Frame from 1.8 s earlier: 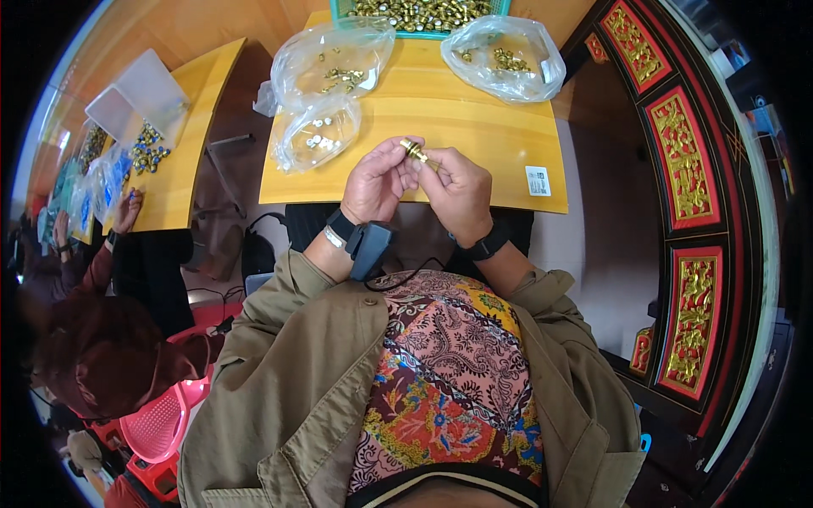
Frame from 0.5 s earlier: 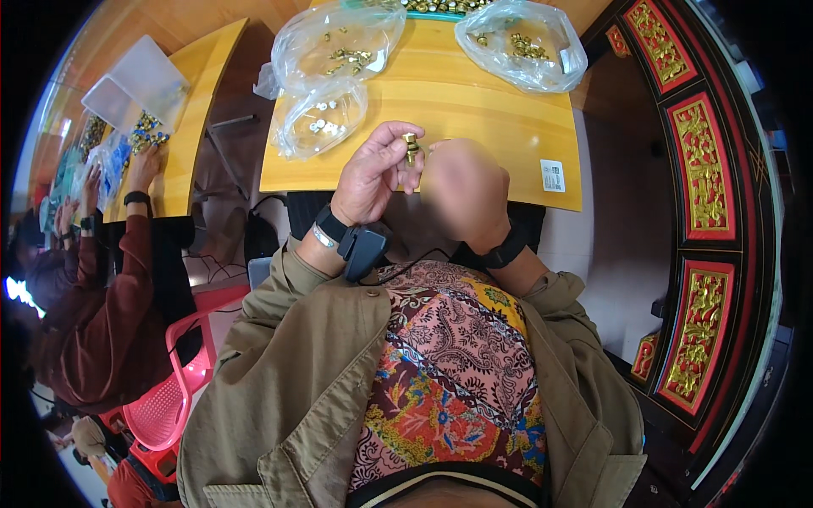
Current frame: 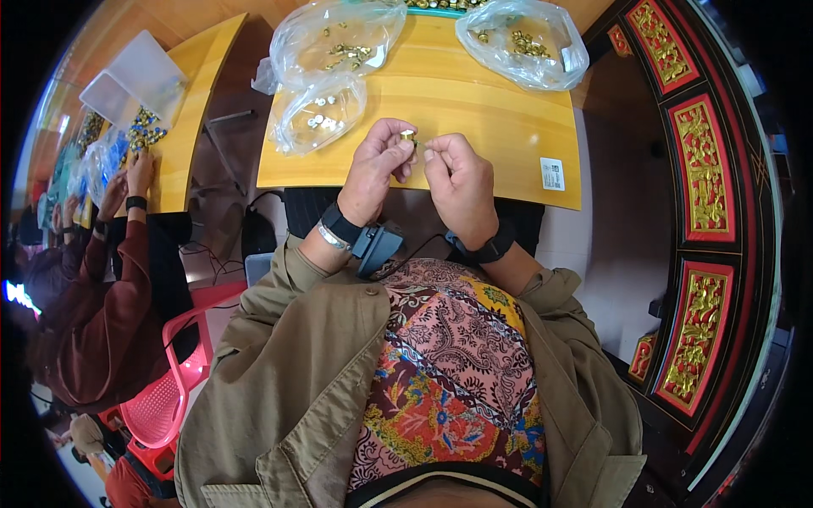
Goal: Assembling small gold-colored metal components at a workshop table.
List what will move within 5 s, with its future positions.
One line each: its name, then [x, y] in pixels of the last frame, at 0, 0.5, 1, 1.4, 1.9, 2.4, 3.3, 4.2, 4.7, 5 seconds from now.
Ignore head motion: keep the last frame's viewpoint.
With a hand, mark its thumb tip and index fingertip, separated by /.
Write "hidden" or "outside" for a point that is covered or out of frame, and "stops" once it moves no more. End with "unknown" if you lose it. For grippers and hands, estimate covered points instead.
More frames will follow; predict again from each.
brass valve cartridge body: [409, 138] [411, 143] [413, 148] [401, 148] [405, 152] [412, 157] [402, 155] [411, 183] [405, 184] [403, 191]
small brass valve stem: hidden hidden hidden [403, 162] [407, 167] [412, 172] [398, 168] [398, 190] [391, 188] [390, 193]
left hand: [406, 141]/[415, 131] [408, 147]/[414, 135] [403, 148]/[417, 140] [391, 144]/[407, 139] [392, 149]/[418, 140] [402, 159]/[415, 148] [394, 151]/[408, 155] [408, 177]/[415, 183] [401, 177]/[409, 184] [398, 183]/[404, 192]
right hand: [432, 154]/[432, 149] [430, 152]/[425, 151] [427, 156]/[423, 152] [429, 160]/[427, 153] [433, 160]/[433, 156] [431, 164]/[431, 160] [425, 164]/[424, 157] [418, 173]/[416, 172] [422, 180]/[414, 170] [413, 195]/[406, 183]

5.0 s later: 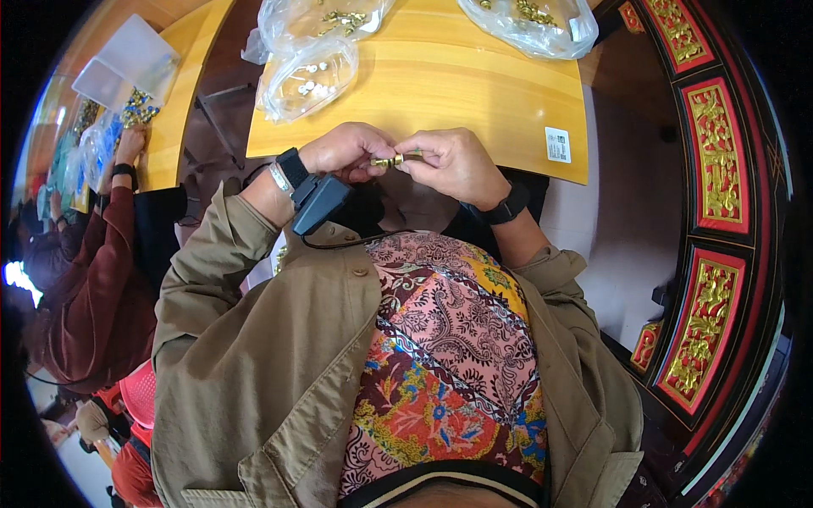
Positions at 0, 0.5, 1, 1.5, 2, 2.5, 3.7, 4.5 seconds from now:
brass valve cartridge body: [395, 160] [391, 175] [386, 167] [382, 180] [379, 176] [382, 178] [379, 150] [380, 150]
small brass valve stem: [380, 163] [377, 175] [371, 171] [368, 181] [365, 176] [368, 179] [384, 162] [387, 160]
left hand: [390, 151]/[396, 161] [391, 166]/[392, 180] [385, 157]/[394, 169] [384, 170]/[388, 187] [379, 164]/[385, 179] [383, 168]/[386, 182] [366, 143]/[387, 141] [370, 149]/[383, 141]
right hand: [406, 165]/[399, 151] [404, 179]/[399, 172] [410, 164]/[407, 156] [393, 180]/[387, 179] [394, 175]/[391, 168] [392, 177]/[388, 171] [408, 156]/[411, 153] [399, 157]/[401, 156]

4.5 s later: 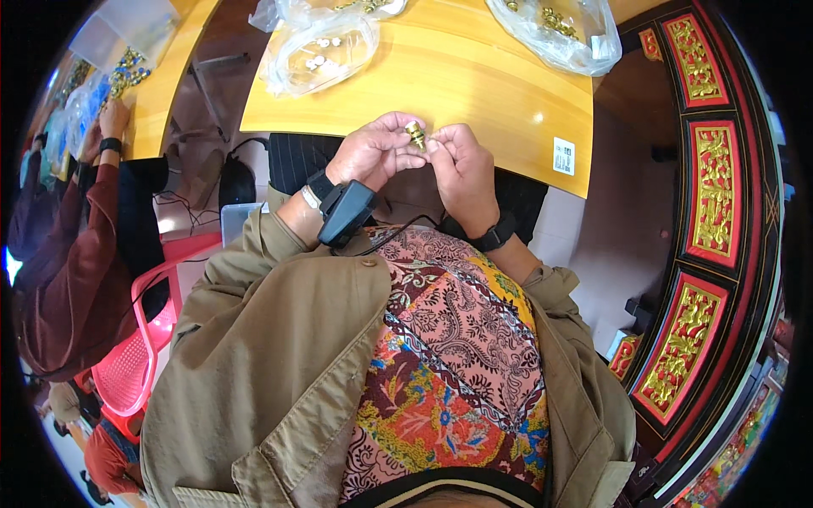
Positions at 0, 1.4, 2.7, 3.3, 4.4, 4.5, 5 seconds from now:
brass valve cartridge body: [415, 133] [409, 127] [424, 127] [435, 102] [409, 102] stops
thin metal pin tool: [427, 137] [444, 114] [447, 109] [467, 92] [433, 74] [429, 76] [428, 81]
small white ceramic disc: [412, 126] hidden [379, 99] hidden hidden hidden hidden
small brass valve stem: [420, 145] [419, 135] [440, 131] [450, 112] hidden hidden hidden
left hand: [406, 130]/[419, 125] [396, 110]/[403, 116] [366, 93]/[371, 86] [313, 37]/[336, 35] [401, 80]/[426, 102] [399, 82]/[420, 104] [405, 86]/[418, 107]
right hand: [435, 143]/[437, 143] [446, 135]/[437, 126] [441, 139]/[447, 132] [447, 118]/[459, 116] [406, 118]/[416, 94] [405, 116]/[415, 98] [407, 115]/[417, 106]

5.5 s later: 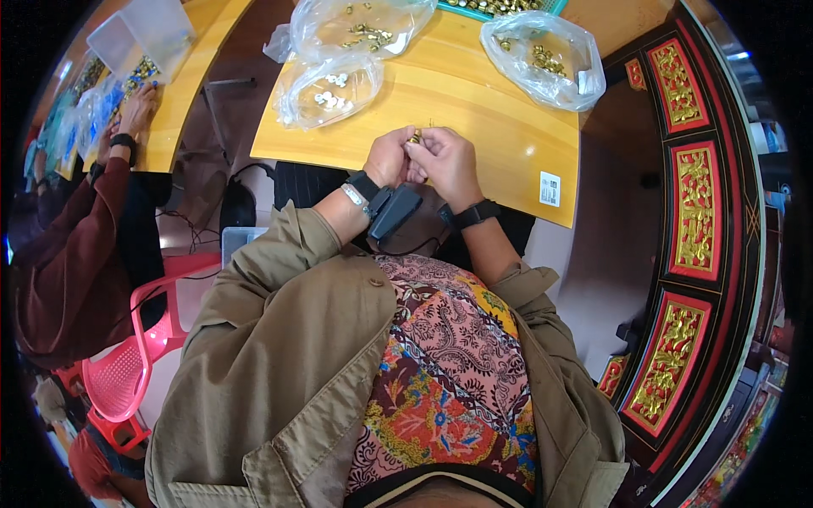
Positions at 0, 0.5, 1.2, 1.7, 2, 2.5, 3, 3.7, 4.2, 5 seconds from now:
brass valve cartridge body: [415, 137] [398, 132] [372, 125] [353, 112] [356, 110] hidden hidden hidden hidden hidden
brass valve cartridge body: hidden hidden hidden hidden hidden hidden hidden hidden [449, 128] [443, 143]
thin metal pin tool: hidden hidden hidden hidden [359, 83] hidden hidden hidden [456, 95] [473, 123]
left hand: [408, 127]/[426, 144] [447, 128]/[431, 153] [374, 109]/[373, 138] [351, 93]/[361, 123] [350, 94]/[372, 122] [357, 91]/[366, 119] [378, 63]/[382, 82] [383, 61]/[388, 80] [421, 98]/[448, 115] [435, 146]/[448, 133]
right hand: [413, 148]/[417, 141] [445, 123]/[429, 133] [425, 30]/[417, 30] [358, 95]/[361, 92] [352, 117]/[352, 100] outside outside outside [465, 137]/[450, 112] [461, 159]/[460, 139]

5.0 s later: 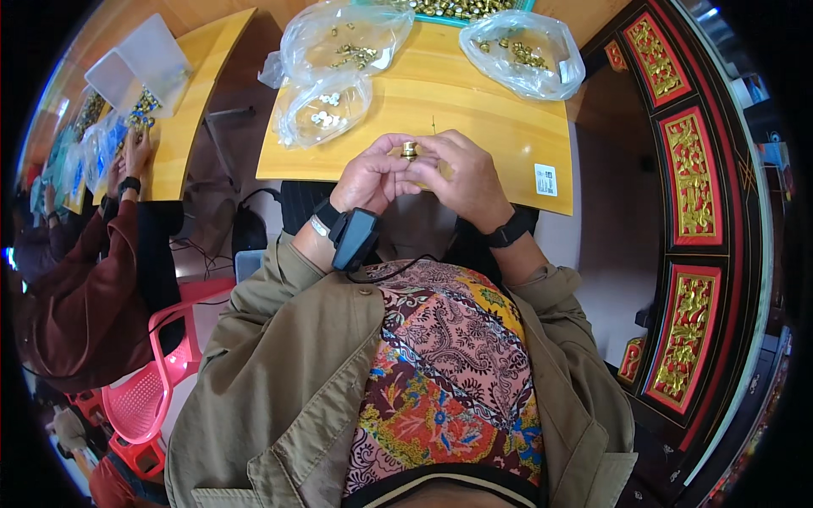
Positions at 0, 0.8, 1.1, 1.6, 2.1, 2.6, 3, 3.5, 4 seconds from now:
brass valve cartridge body: [409, 151] [405, 161] [408, 164] [412, 163] [406, 160] [395, 177] [373, 179] [378, 167] [380, 166]
thin metal pin tool: [433, 127] [420, 164] [421, 168] [421, 165] [405, 160] [390, 156] [378, 153] hidden hidden
small white ceramic disc: hidden hidden hidden [411, 154] [407, 151] [391, 162] [378, 170] hidden hidden
small brass valve stem: hidden [400, 175] [402, 177] [413, 177] [403, 175] [390, 185] [364, 191] [380, 178] hidden
left hand: [403, 155]/[416, 140] [396, 163]/[418, 160] [399, 163]/[419, 164] [402, 161]/[415, 158] [397, 160]/[410, 155] [390, 167]/[401, 162] [365, 176]/[379, 171] [366, 159]/[384, 156] [370, 151]/[389, 158]
right hand: [426, 164]/[423, 145] [432, 169]/[431, 164] [432, 170]/[432, 163] [430, 171]/[431, 166] [424, 169]/[424, 165] [403, 162]/[416, 163] [380, 165]/[390, 173] [378, 101]/[385, 104] [376, 184]/[379, 152]

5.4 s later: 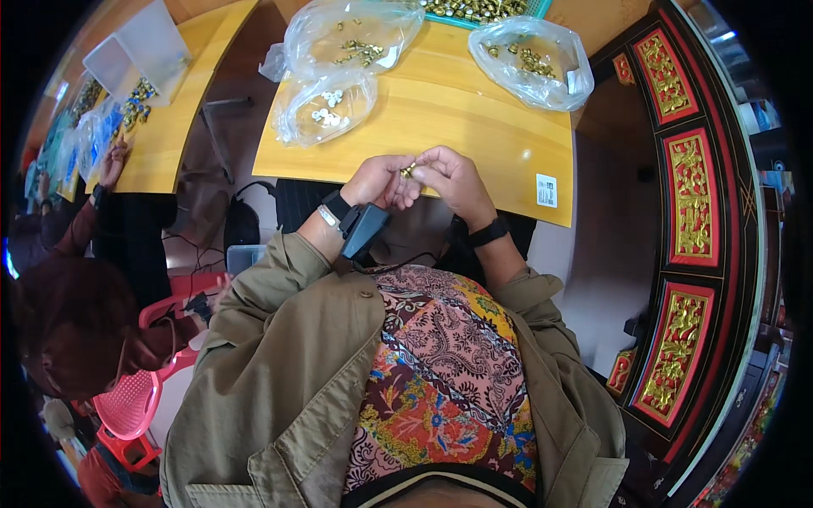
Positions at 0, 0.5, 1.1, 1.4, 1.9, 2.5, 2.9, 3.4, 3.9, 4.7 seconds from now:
brass valve cartridge body: [408, 171] [405, 161] [394, 159] [369, 150] hidden hidden hidden hidden hidden hidden
thin metal pin tool: hidden [426, 141] hidden hidden hidden [424, 96] [413, 122] [423, 121] [413, 116] hidden
left hand: [408, 158]/[421, 174] [409, 150]/[412, 161] [390, 147]/[405, 160] [362, 134]/[386, 138] [375, 134]/[398, 146] [402, 111]/[412, 95] [401, 120]/[400, 131] [376, 109]/[382, 122] [400, 124]/[398, 135] [363, 83]/[366, 94]
right hand: [416, 173]/[418, 167] [418, 152]/[415, 158] [390, 28]/[388, 32] [377, 127]/[372, 124] [509, 37]/[517, 32] [437, 107]/[439, 53] [426, 133]/[431, 119] [449, 123]/[456, 120] [431, 119]/[434, 113] outside

